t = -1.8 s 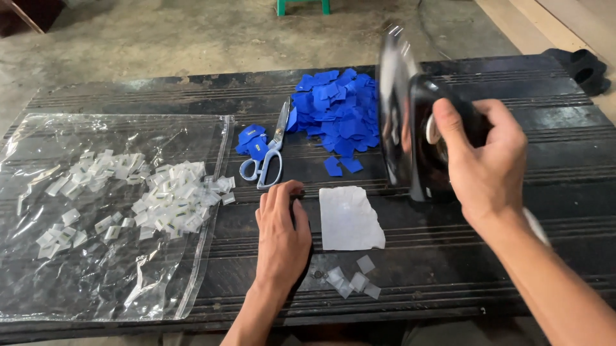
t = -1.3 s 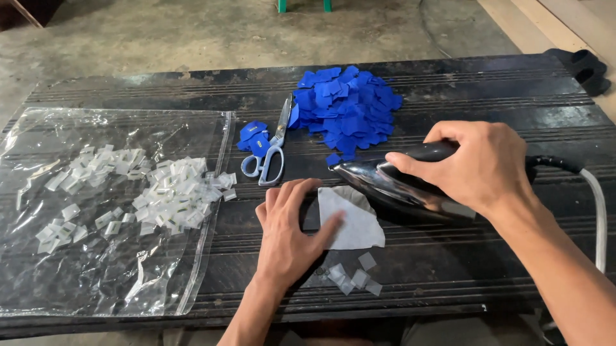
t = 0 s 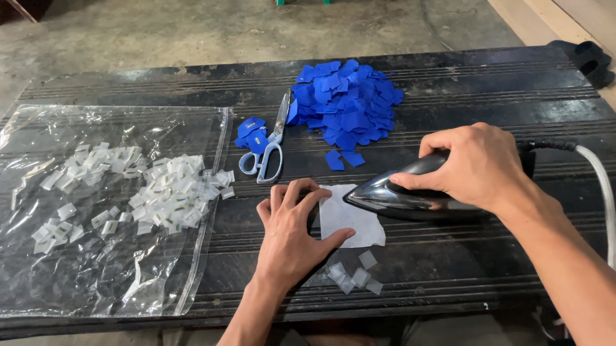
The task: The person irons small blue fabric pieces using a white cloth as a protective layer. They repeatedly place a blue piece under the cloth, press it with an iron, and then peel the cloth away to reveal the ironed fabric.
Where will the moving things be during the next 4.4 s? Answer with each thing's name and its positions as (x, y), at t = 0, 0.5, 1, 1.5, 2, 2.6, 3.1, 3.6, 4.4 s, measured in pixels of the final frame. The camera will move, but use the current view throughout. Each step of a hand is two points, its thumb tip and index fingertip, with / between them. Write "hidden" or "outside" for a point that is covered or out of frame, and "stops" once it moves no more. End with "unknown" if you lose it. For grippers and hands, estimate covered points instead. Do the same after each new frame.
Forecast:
black clothes iron: (433, 191) (431, 190) (433, 190) (429, 191) (431, 194) (434, 183) (445, 96) (452, 103) (466, 97)
right hand: (393, 180)/(431, 172) (392, 180)/(431, 173) (392, 180)/(431, 173) (392, 181)/(429, 176) (394, 182)/(431, 177) (402, 168)/(435, 167) (497, 59)/(491, 90) (506, 91)/(484, 104) (522, 86)/(499, 104)

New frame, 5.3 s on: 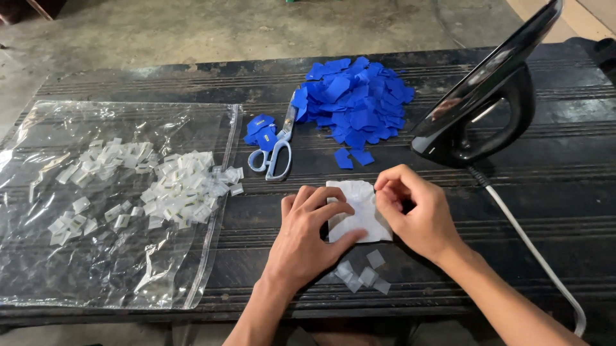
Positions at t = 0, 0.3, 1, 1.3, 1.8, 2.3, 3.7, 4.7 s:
white pressing cloth: (357, 210) (358, 208) (349, 185) (350, 190) (346, 188) (301, 172) (323, 178) (298, 169)
left hand: (366, 233)/(352, 217) (367, 237)/(356, 217) (337, 202)/(342, 203) (333, 200)/(336, 203) (328, 194)/(326, 191) (277, 184)/(275, 182) (321, 205)/(340, 188) (342, 207)/(342, 192)
right hand: (381, 195)/(379, 194) (384, 194)/(380, 190) (392, 194)/(386, 197) (368, 216)/(358, 213) (362, 222)/(354, 220) (362, 220)/(355, 220) (357, 213)/(353, 205) (361, 202)/(358, 200)

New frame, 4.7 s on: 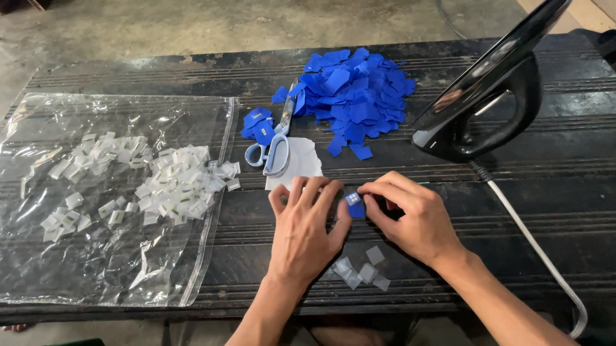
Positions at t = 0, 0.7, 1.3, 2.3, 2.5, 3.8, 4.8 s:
small blue fabric piece: (354, 206) (355, 206) (354, 208) (357, 202) (356, 200) (354, 202) (350, 193)
left hand: (342, 202)/(342, 186) (353, 213)/(347, 195) (347, 204)/(348, 199) (350, 197)/(352, 194) (350, 194)/(350, 194) (347, 197)/(351, 191) (343, 186)/(347, 182)
right hand: (363, 196)/(358, 195) (359, 204)/(354, 191) (360, 202)/(359, 197) (357, 194)/(365, 185) (359, 191)/(370, 187) (353, 191)/(354, 186) (350, 185)/(351, 178)

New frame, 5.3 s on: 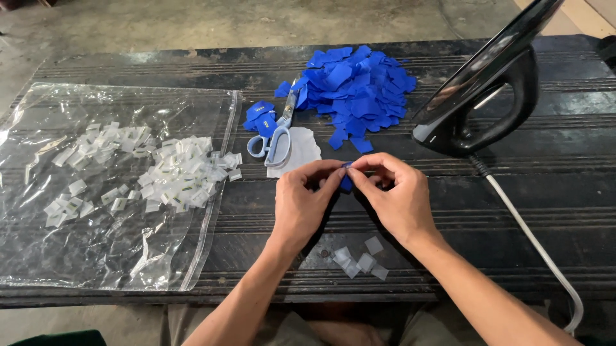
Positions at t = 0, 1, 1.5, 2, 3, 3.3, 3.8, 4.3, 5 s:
small blue fabric piece: (346, 180) (345, 169) (344, 172) (347, 174) (346, 175) (346, 176) (337, 165) (270, 104) (257, 108)
clear label backing film: hidden (345, 166) (346, 166) (354, 162) (362, 256) (356, 255) stops
left hand: (342, 170)/(345, 165) (341, 169)/(344, 166) (341, 168)/(345, 164) (337, 168)/(342, 165) (335, 173)/(339, 167) (335, 174)/(339, 169) (328, 165)/(330, 159) (264, 106)/(264, 106) (325, 137)/(327, 152)
right hand: (347, 171)/(351, 168) (346, 176)/(349, 167) (346, 174)/(347, 170) (354, 163)/(353, 162) (360, 260)/(363, 250) (357, 256)/(350, 234) (352, 171)/(349, 166) (358, 176)/(350, 175) (357, 176)/(349, 175)

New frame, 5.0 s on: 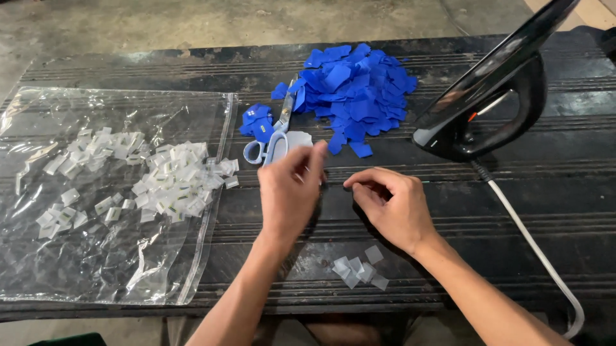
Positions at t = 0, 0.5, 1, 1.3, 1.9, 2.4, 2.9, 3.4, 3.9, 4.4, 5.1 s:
small blue fabric piece: (361, 149) (361, 149) (352, 158) (354, 183) (354, 197) (355, 204) (354, 204) (353, 204) (353, 204) (354, 207) (355, 209)
left hand: (324, 147)/(326, 161) (336, 173)/(335, 189) (334, 173)/(337, 182) (340, 183)/(347, 174) (350, 195)/(351, 188) (351, 200)/(350, 196) (278, 160)/(288, 174) (224, 169)/(214, 159) (225, 172)/(219, 168) (209, 169)/(208, 164) (342, 190)/(347, 183)
right hand: (357, 185)/(349, 185) (356, 189)/(348, 189) (359, 180)/(347, 170) (365, 180)/(354, 174) (373, 191)/(366, 193) (354, 209)/(356, 192) (352, 210)/(355, 193) (352, 211)/(354, 194) (353, 211)/(355, 196) (354, 212)/(355, 198) (358, 197)/(355, 181)

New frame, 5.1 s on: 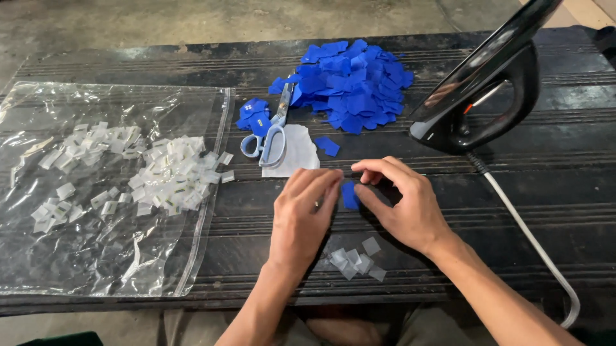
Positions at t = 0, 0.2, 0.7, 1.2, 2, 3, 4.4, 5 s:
left hand: (340, 180)/(344, 172) (348, 189)/(356, 182) (349, 190)/(357, 183) (349, 186)/(354, 176) (345, 183)/(344, 178) (346, 197)/(344, 185) (348, 200)/(345, 191) (348, 200)/(345, 191)
right hand: (355, 187)/(352, 171) (355, 181)/(351, 171) (354, 184)/(351, 174) (355, 186)/(355, 169) (350, 193)/(352, 181) (360, 189)/(356, 180) (354, 185)/(349, 178) (366, 175)/(357, 168)

